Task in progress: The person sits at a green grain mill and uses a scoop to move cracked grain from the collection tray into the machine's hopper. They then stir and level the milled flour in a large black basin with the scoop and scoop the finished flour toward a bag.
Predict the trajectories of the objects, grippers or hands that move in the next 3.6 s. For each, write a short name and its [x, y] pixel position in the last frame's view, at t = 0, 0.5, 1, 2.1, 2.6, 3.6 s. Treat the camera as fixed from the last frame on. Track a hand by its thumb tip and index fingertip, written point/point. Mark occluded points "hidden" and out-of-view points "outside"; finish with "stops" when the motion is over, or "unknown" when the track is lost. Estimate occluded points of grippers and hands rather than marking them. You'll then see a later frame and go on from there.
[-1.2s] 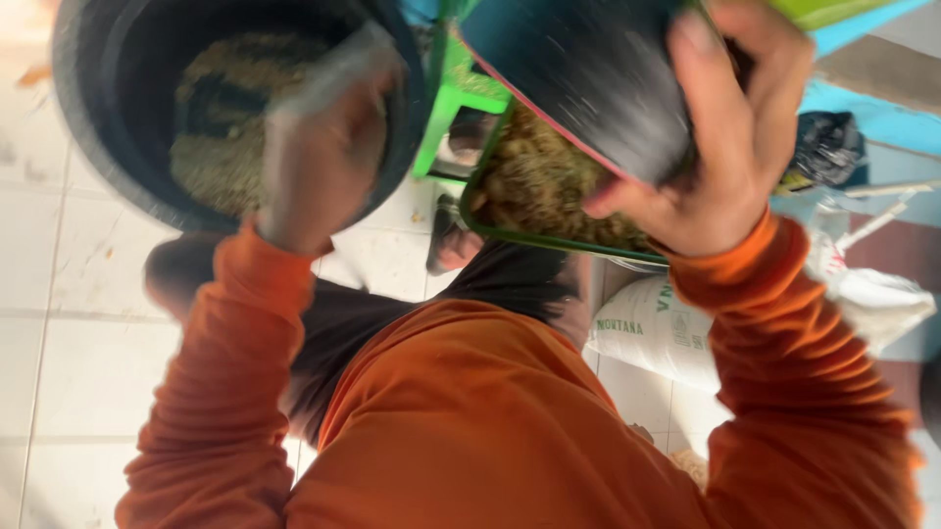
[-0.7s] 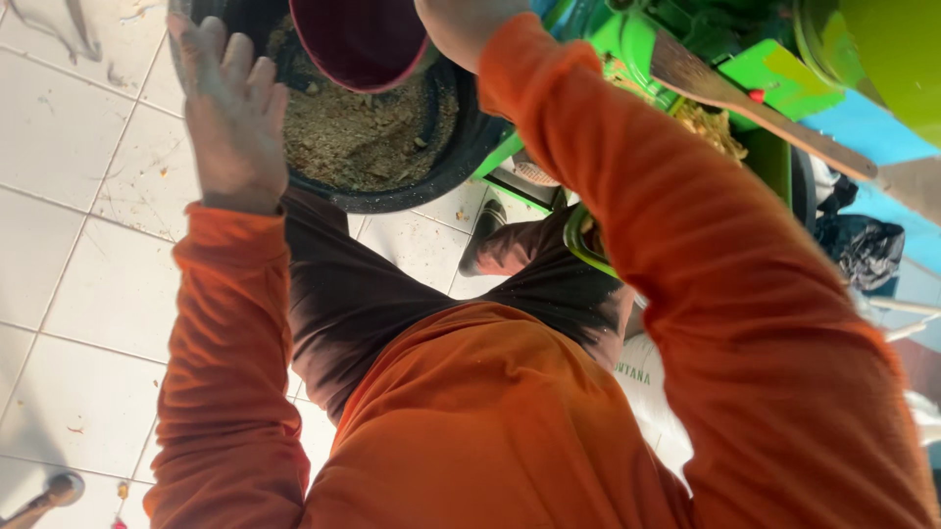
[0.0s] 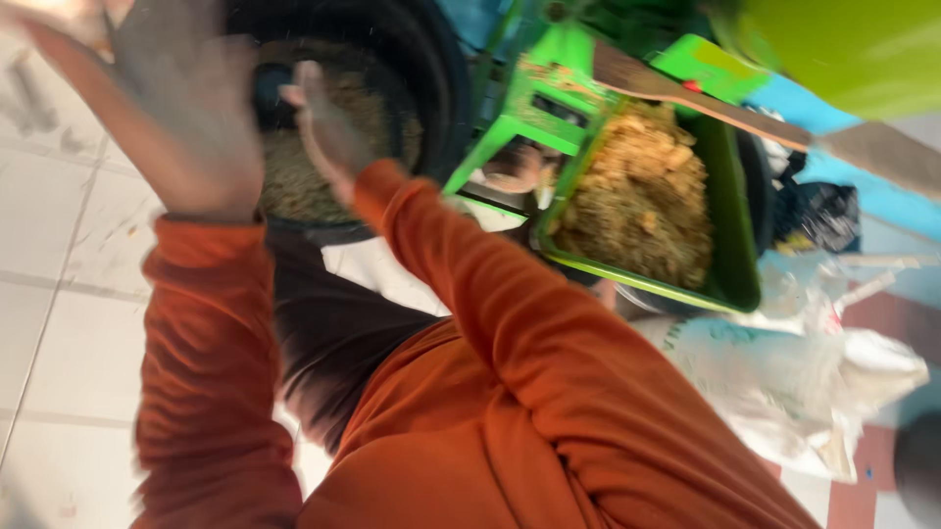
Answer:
wooden spatula: [694, 98] [694, 98] [742, 134] [785, 192] [816, 219] [815, 221]
left hand: [196, 56]/[110, 27] [459, 112]/[443, 67] [582, 83]/[581, 67] [589, 139]/[580, 137] [621, 123]/[624, 124] [608, 114]/[619, 116]
right hand: [292, 59]/[270, 61] [848, 184]/[834, 192] [852, 175]/[865, 166] [809, 223]/[883, 250] [814, 251]/[904, 283] [806, 243]/[879, 264]

